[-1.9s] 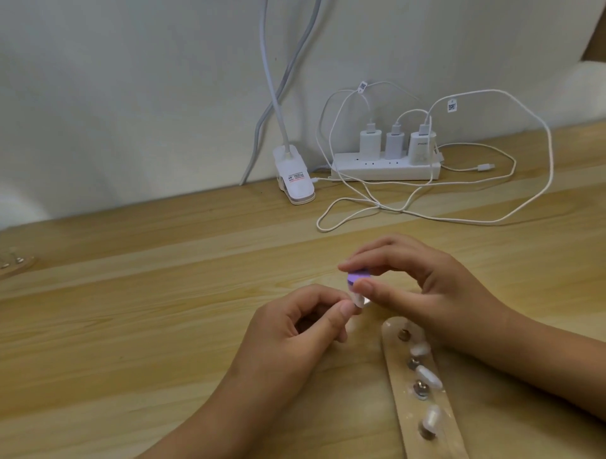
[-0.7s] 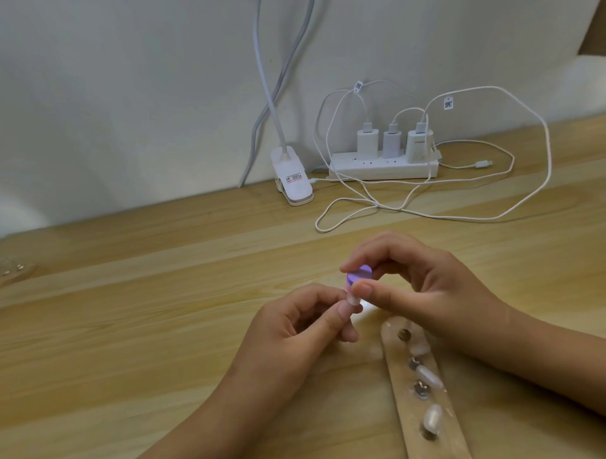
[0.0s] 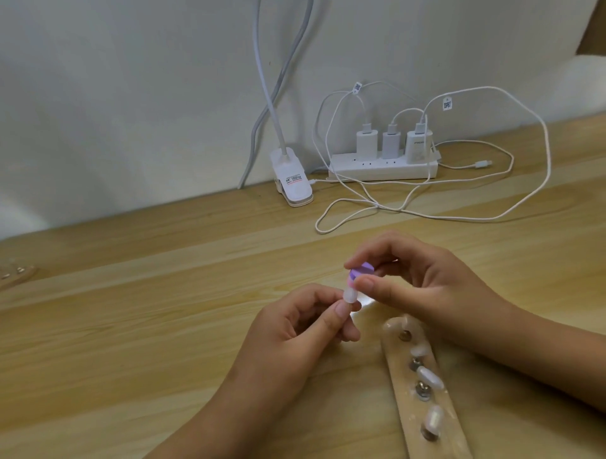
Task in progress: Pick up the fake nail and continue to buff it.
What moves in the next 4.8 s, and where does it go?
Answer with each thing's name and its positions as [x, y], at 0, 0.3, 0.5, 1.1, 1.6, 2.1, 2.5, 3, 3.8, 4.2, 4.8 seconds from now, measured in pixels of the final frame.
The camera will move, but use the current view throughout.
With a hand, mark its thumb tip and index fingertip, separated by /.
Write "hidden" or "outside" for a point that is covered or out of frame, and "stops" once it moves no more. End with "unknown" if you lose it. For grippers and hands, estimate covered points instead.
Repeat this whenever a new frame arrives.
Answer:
purple and pink nail buffer: [361, 273] [358, 283] [358, 276] [361, 261] [352, 284] [361, 267] [358, 286] [353, 286] [354, 278] [347, 289] [352, 286]
left hand: [353, 304]/[363, 309] [360, 304]/[366, 311] [353, 305]/[365, 311] [348, 297]/[356, 302] [342, 297]/[349, 312] [354, 304]/[356, 315] stops
right hand: [352, 289]/[348, 273] [351, 297]/[344, 276] [352, 289]/[345, 276] [366, 275]/[355, 236] [346, 303]/[339, 255] [360, 282]/[355, 254] [355, 303]/[349, 272] [351, 302]/[348, 270] [354, 296]/[350, 274] [348, 303]/[342, 275] [345, 298]/[334, 270]

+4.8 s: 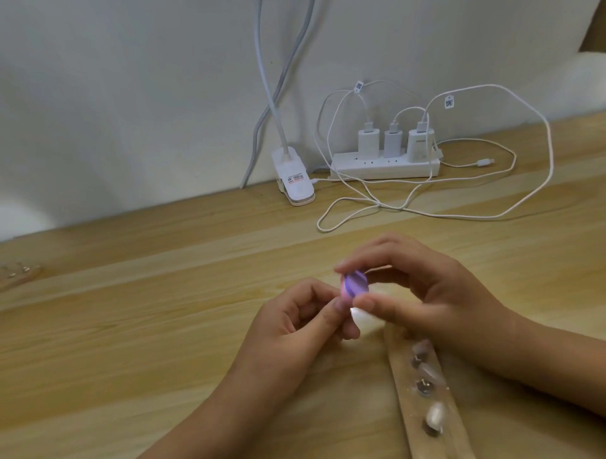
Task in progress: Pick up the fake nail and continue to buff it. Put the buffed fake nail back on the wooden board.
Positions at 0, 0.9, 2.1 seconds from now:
purple and pink nail buffer: [354, 285] [368, 263] [370, 267]
left hand: [352, 299]/[356, 312] outside unknown
right hand: [347, 296]/[336, 268] [366, 270]/[346, 249] unknown

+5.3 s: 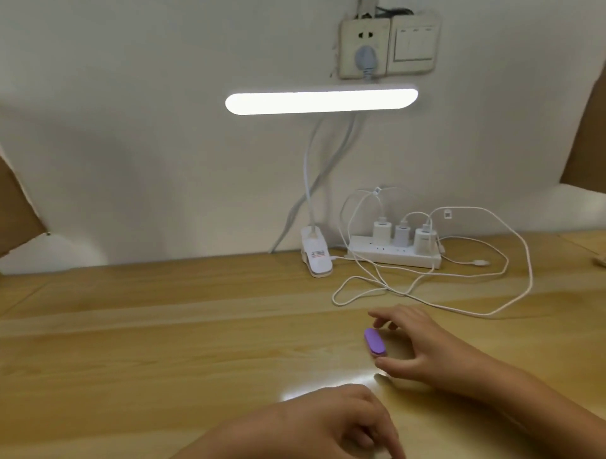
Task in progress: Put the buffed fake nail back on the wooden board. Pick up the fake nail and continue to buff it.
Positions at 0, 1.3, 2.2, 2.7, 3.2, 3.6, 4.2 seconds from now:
purple and pink nail buffer: [375, 343] [361, 365] [361, 353] [360, 352] [366, 341] [357, 356] [355, 359]
left hand: [374, 448]/[397, 432] [352, 367]/[365, 365] [350, 371]/[361, 381] [350, 368]/[360, 374] [354, 367]/[354, 360] [354, 370]/[349, 371] [354, 371]/[344, 373]
right hand: [373, 361]/[362, 308] [355, 384]/[353, 332] [352, 375]/[349, 342] [355, 375]/[349, 339] [365, 362]/[367, 330] [357, 371]/[353, 343] [354, 372]/[350, 344]

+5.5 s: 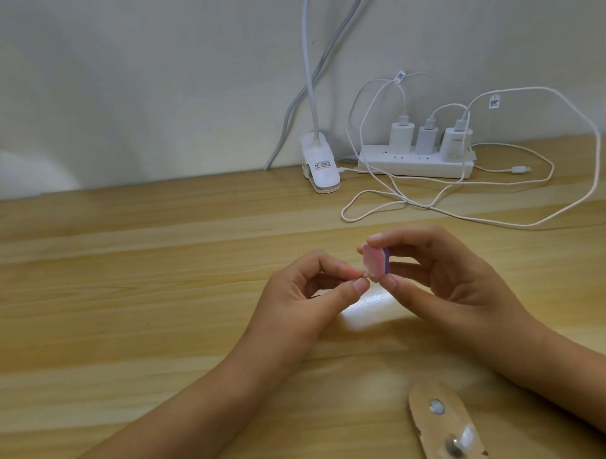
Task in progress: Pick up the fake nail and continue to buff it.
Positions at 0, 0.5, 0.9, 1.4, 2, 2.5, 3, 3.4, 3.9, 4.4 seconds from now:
purple and pink nail buffer: [375, 261] [371, 262] [368, 271] [373, 267] [375, 261] [378, 262] [387, 252] [384, 253] [372, 265] [383, 263]
left hand: [373, 287]/[364, 281] [372, 287]/[364, 286] [368, 288]/[371, 282] [369, 288]/[371, 282] [360, 281]/[359, 279] [363, 283]/[362, 281] [367, 285]/[360, 284] [368, 286]/[361, 285] [363, 283]/[359, 281] [367, 281]/[370, 278]
right hand: [381, 279]/[372, 244] [385, 274]/[358, 233] [389, 275]/[357, 247] [389, 268]/[361, 245] [380, 268]/[368, 243] [372, 272]/[374, 245] [382, 275]/[382, 229] [382, 272]/[376, 229] [383, 279]/[356, 240] [400, 272]/[362, 247]

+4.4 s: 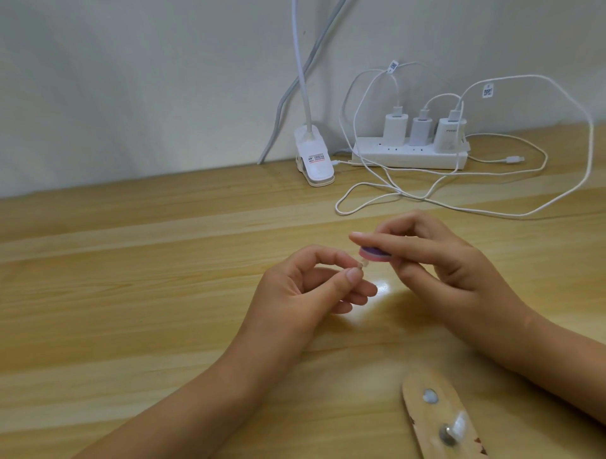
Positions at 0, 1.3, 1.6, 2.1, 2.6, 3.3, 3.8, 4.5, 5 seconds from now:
purple and pink nail buffer: [376, 255] [387, 233] [387, 234] [394, 226] [396, 222] [392, 236] [382, 269] [377, 283] [376, 272]
wooden nail board with chipped edges: [443, 422] [443, 422] [459, 445] [436, 408] [436, 403] stops
small translucent fake nail on stand: [364, 262] [449, 371] [441, 384] [414, 331] [427, 338] stops
white fake nail on stand: [458, 425] [458, 425] [458, 425] [458, 425] [434, 365] [364, 266] hidden hidden hidden
left hand: [360, 273]/[363, 270] [445, 382]/[451, 374] [442, 395]/[445, 385] [418, 353]/[401, 346] [448, 391]/[427, 364] [373, 283]/[379, 267] [378, 284]/[388, 287] [380, 288]/[388, 295] [379, 286]/[387, 294]
right hand: [393, 263]/[355, 239] [392, 241]/[369, 219] [390, 241]/[368, 220] [394, 228]/[375, 208] [406, 229]/[383, 198] [407, 219]/[394, 208] [373, 279]/[356, 247] [369, 281]/[345, 255] [367, 277]/[344, 254]

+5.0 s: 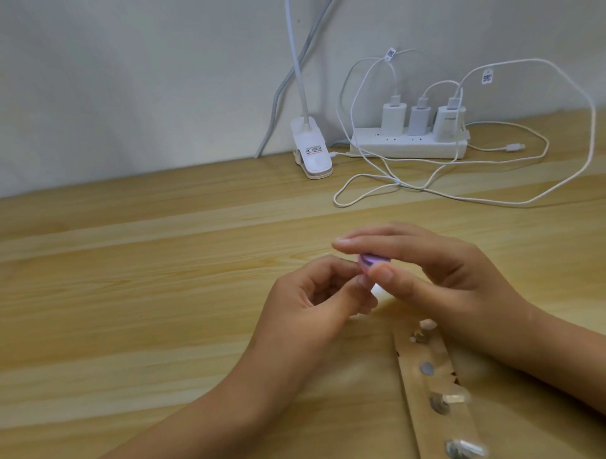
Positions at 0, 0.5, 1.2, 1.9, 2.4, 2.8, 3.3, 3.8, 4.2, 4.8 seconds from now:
purple and pink nail buffer: [373, 262] [369, 265] [375, 247] [377, 253] [373, 258] [374, 242] [371, 246] [369, 249] stops
left hand: [376, 276]/[385, 284] [383, 269]/[385, 284] [374, 273]/[382, 276] [375, 279]/[366, 279] [378, 280]/[367, 282] [373, 268]/[367, 267] [365, 270]/[368, 274] [364, 270]/[367, 273] [373, 273]/[372, 280] [376, 270]/[374, 278]
right hand: [364, 267]/[341, 245] [357, 275]/[337, 245] [388, 240]/[349, 231] [375, 240]/[360, 252] [375, 249]/[348, 246] [386, 242]/[356, 237] [376, 251]/[348, 237] [370, 254]/[348, 235] [366, 256]/[346, 238] [371, 253]/[347, 241]

